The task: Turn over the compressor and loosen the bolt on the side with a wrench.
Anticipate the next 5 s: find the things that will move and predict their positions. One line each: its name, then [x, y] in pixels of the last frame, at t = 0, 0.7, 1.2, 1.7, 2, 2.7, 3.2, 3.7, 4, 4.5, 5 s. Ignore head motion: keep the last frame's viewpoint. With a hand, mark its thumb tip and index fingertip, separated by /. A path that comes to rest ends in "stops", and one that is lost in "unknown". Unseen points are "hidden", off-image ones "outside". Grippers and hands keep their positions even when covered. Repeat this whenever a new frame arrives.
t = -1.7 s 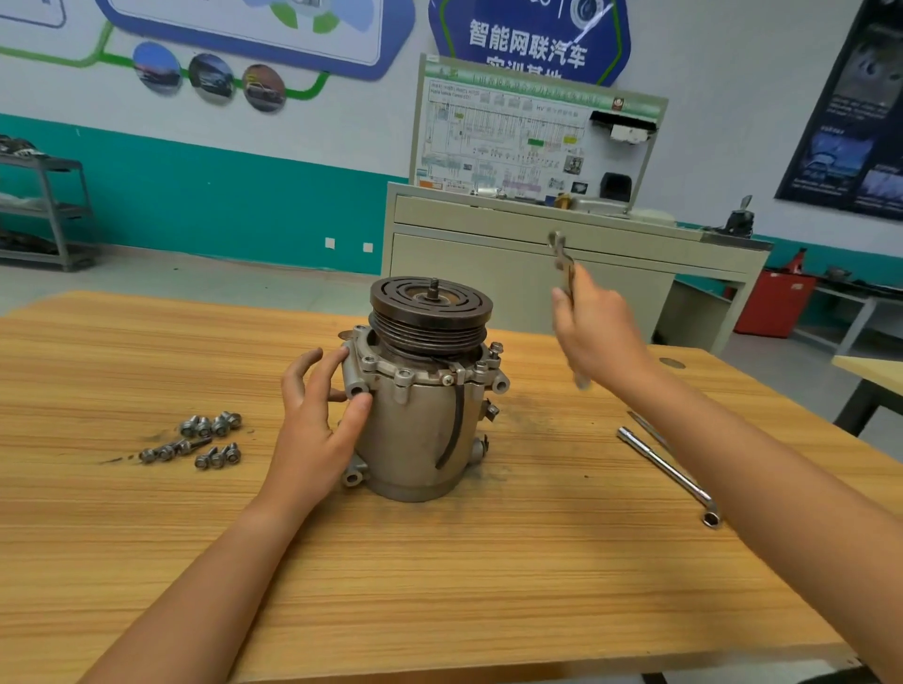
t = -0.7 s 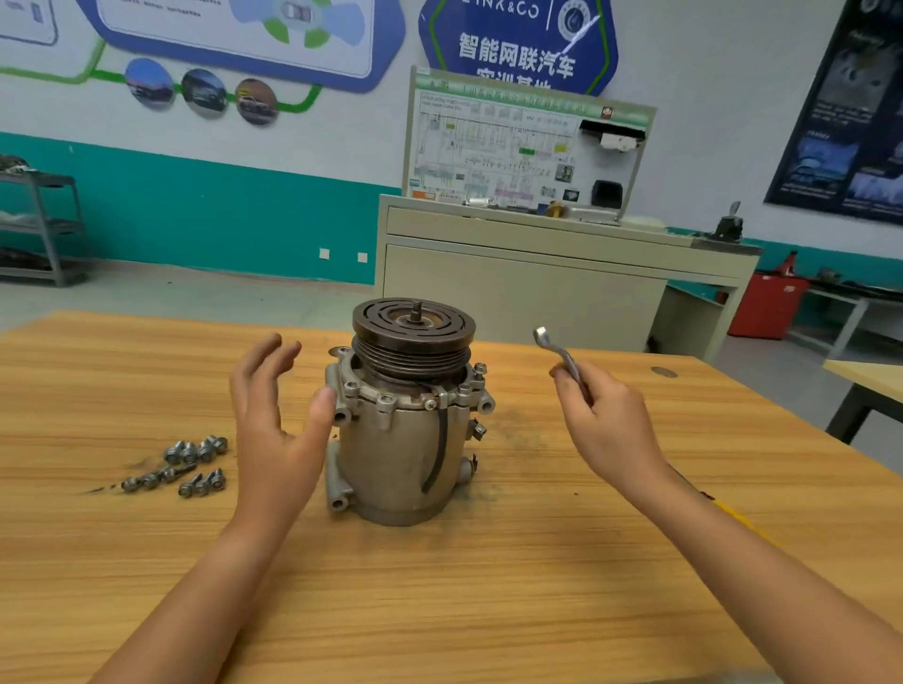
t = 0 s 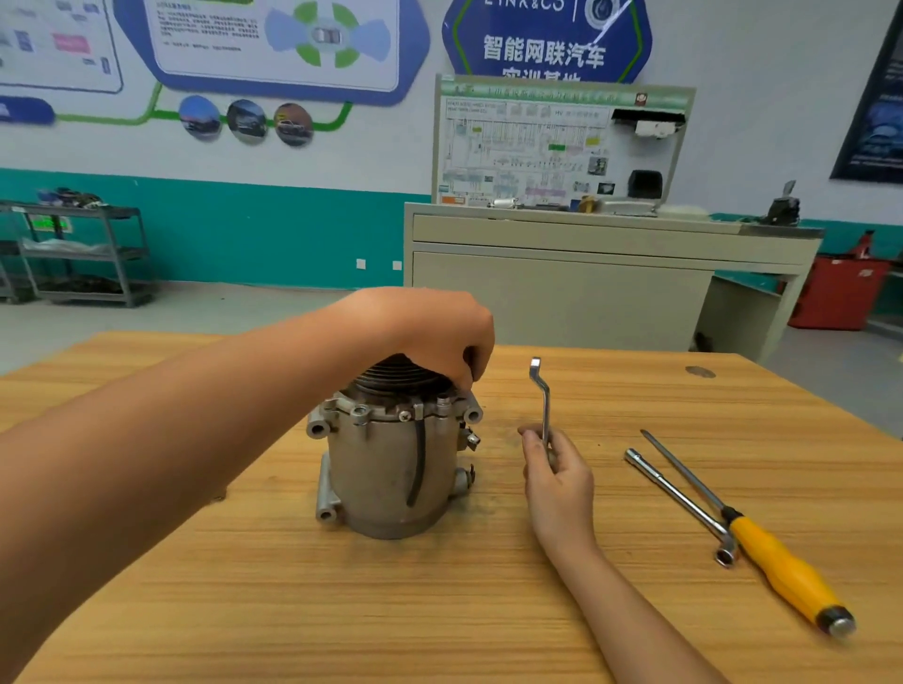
silver offset ring wrench: [547, 440] [541, 441] [553, 406] [557, 357] [491, 334] [553, 396] [547, 356] [527, 307] [564, 392] [564, 396] [571, 360]
left hand: [483, 374]/[485, 369] [435, 272]/[445, 255] [282, 406]/[276, 381] [348, 451]/[304, 379] [364, 465]/[304, 375] [377, 475]/[307, 378] stops
right hand: [526, 431]/[512, 436] [528, 439]/[515, 405] [554, 407]/[509, 346] [543, 347]/[536, 341] [493, 324]/[470, 304] [556, 396]/[490, 329] [549, 344]/[504, 330] [504, 307]/[501, 268] [558, 377]/[506, 329] [546, 383]/[513, 356] [539, 358]/[521, 352]

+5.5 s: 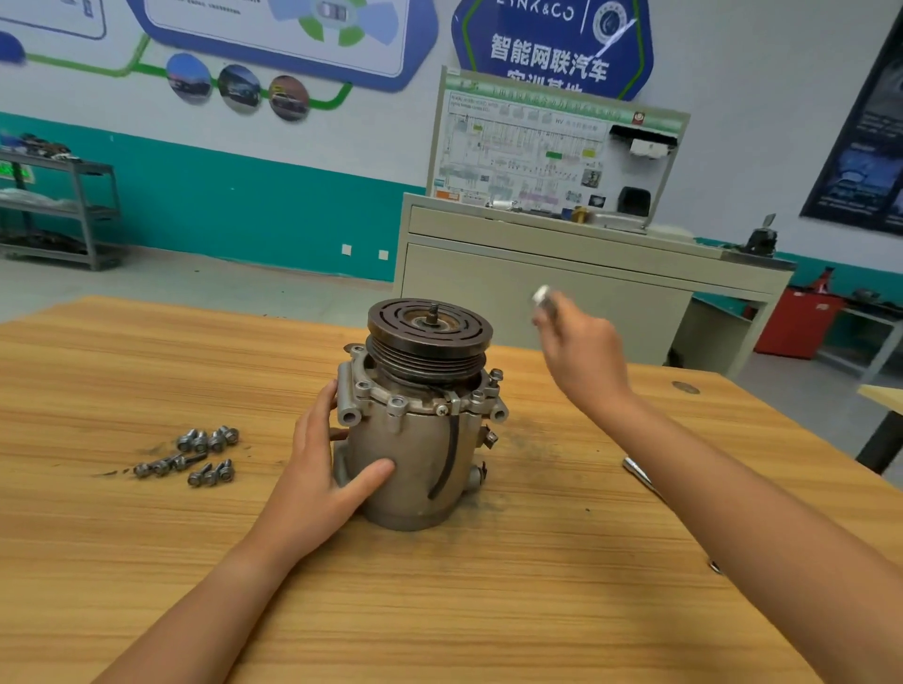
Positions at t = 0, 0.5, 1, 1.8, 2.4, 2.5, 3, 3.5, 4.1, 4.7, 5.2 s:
silver offset ring wrench: [562, 331] [602, 408] [594, 401] [517, 334] [592, 407] [595, 407] [573, 360] [593, 326] [596, 407] [527, 347] [553, 442]
left hand: [391, 466]/[335, 372] [390, 464]/[338, 372] [392, 465]/[337, 373] [388, 461]/[331, 373] [380, 453]/[329, 372] [364, 433]/[315, 368] [387, 460]/[337, 370] [390, 466]/[334, 374] [392, 467]/[344, 377] [391, 470]/[341, 378] [520, 366]/[535, 356]
right hand: [539, 311]/[532, 303] [565, 385]/[554, 376] [537, 389]/[531, 348] [521, 342]/[501, 325] [555, 385]/[543, 379] [562, 391]/[540, 372] [575, 352]/[527, 333] [569, 315]/[568, 298] [566, 395]/[530, 341] [514, 336]/[503, 310] [534, 416]/[520, 420]

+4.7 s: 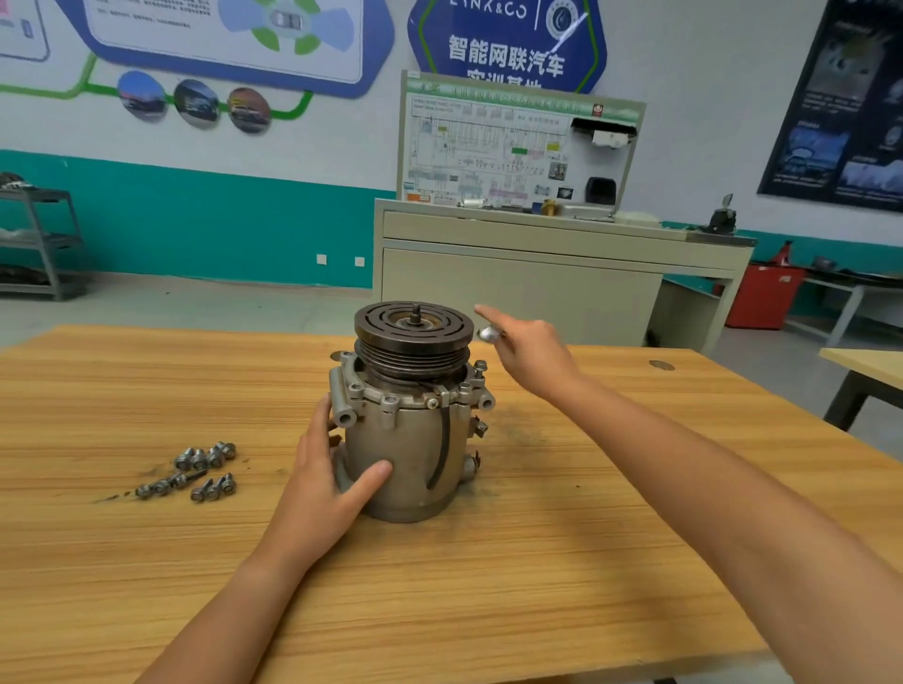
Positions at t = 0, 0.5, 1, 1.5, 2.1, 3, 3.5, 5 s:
silver offset ring wrench: [508, 338] [540, 425] [540, 432] [536, 440] [531, 458] [530, 461] [532, 461] [548, 436]
small steel bolt: [480, 367] hidden hidden hidden [483, 355] [357, 274] [163, 503] [188, 488]
left hand: [389, 465]/[333, 383] [502, 355]/[515, 345] [487, 360]/[489, 361] [489, 365]/[487, 358] [495, 361]/[480, 356] [358, 283]/[361, 265] [163, 509]/[163, 491] [384, 394]/[346, 339]
right hand: [495, 329]/[482, 305] [519, 403]/[507, 407] [518, 407]/[510, 421] [515, 424]/[506, 436] [512, 436]/[507, 447] [511, 436]/[509, 461] [513, 437]/[506, 451] [511, 420]/[487, 386]

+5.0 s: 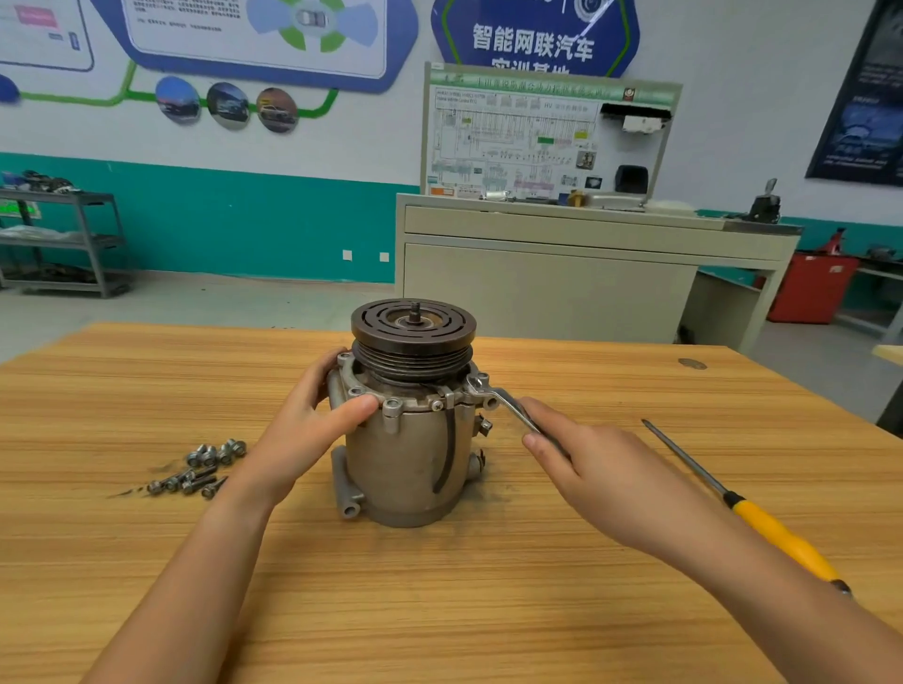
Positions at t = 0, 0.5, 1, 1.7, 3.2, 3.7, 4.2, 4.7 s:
silver offset ring wrench: [557, 444] [571, 412] [572, 369] [592, 404] [558, 343] [588, 396] [572, 371] [566, 377]
left hand: [386, 397]/[352, 339] [348, 408]/[328, 365] [349, 413]/[329, 364] [351, 408]/[319, 367] [361, 413]/[326, 368] [389, 432]/[324, 365] [388, 432]/[332, 363] [363, 419]/[324, 363]
right hand: [517, 427]/[493, 389] [532, 394]/[525, 387] [563, 355]/[515, 338] [573, 400]/[545, 370] [542, 344]/[538, 325] [561, 389]/[516, 352] [555, 366]/[527, 355] [545, 386]/[539, 378]

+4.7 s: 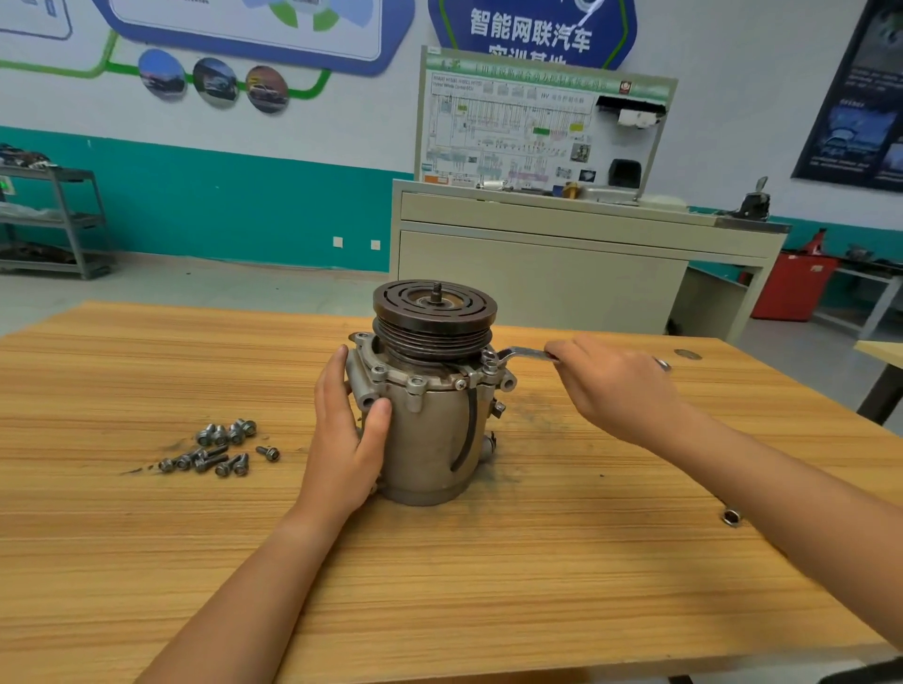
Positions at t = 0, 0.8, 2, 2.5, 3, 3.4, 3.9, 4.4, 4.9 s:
silver offset ring wrench: [581, 360] [616, 373] [512, 332] [617, 411] [593, 408] [603, 391] [590, 371] [599, 395] [590, 382]
right hand: [561, 368]/[555, 360] [590, 369]/[552, 337] [540, 344]/[520, 338] [551, 380]/[552, 383] [515, 379]/[525, 383] [534, 381]/[533, 368] [525, 373]/[540, 377] [510, 381]/[538, 388] [529, 376]/[541, 376]

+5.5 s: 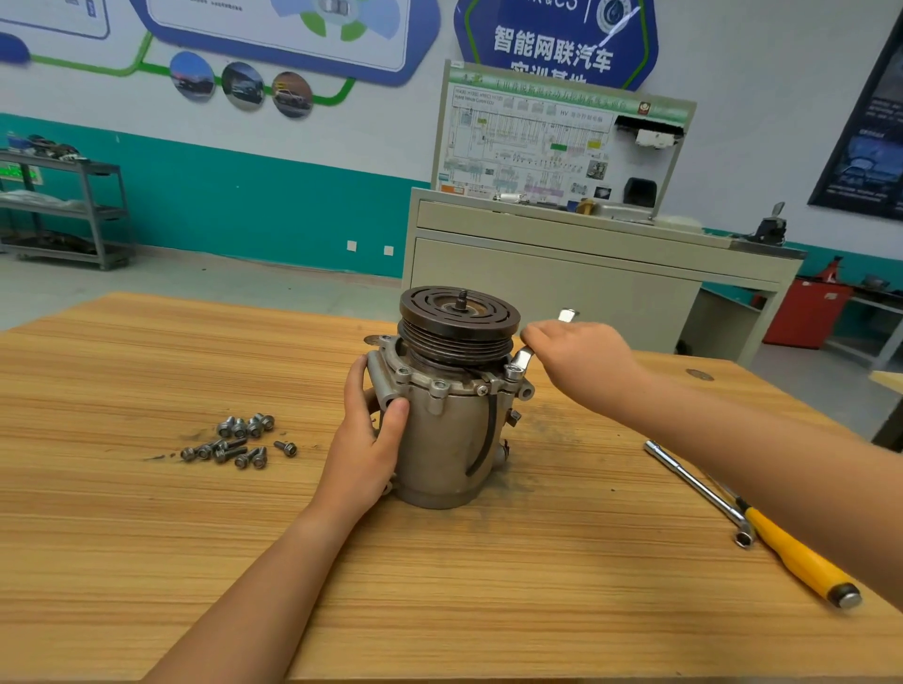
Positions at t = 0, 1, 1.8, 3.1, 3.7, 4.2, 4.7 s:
silver offset ring wrench: [543, 340] [628, 402] [547, 346] [624, 385] [615, 324] [627, 399] [614, 379]
right hand: [559, 344]/[532, 336] [588, 389]/[553, 344] [556, 360]/[542, 353] [586, 376]/[549, 339] [603, 336]/[602, 316] [602, 388]/[551, 344] [595, 372]/[556, 353]

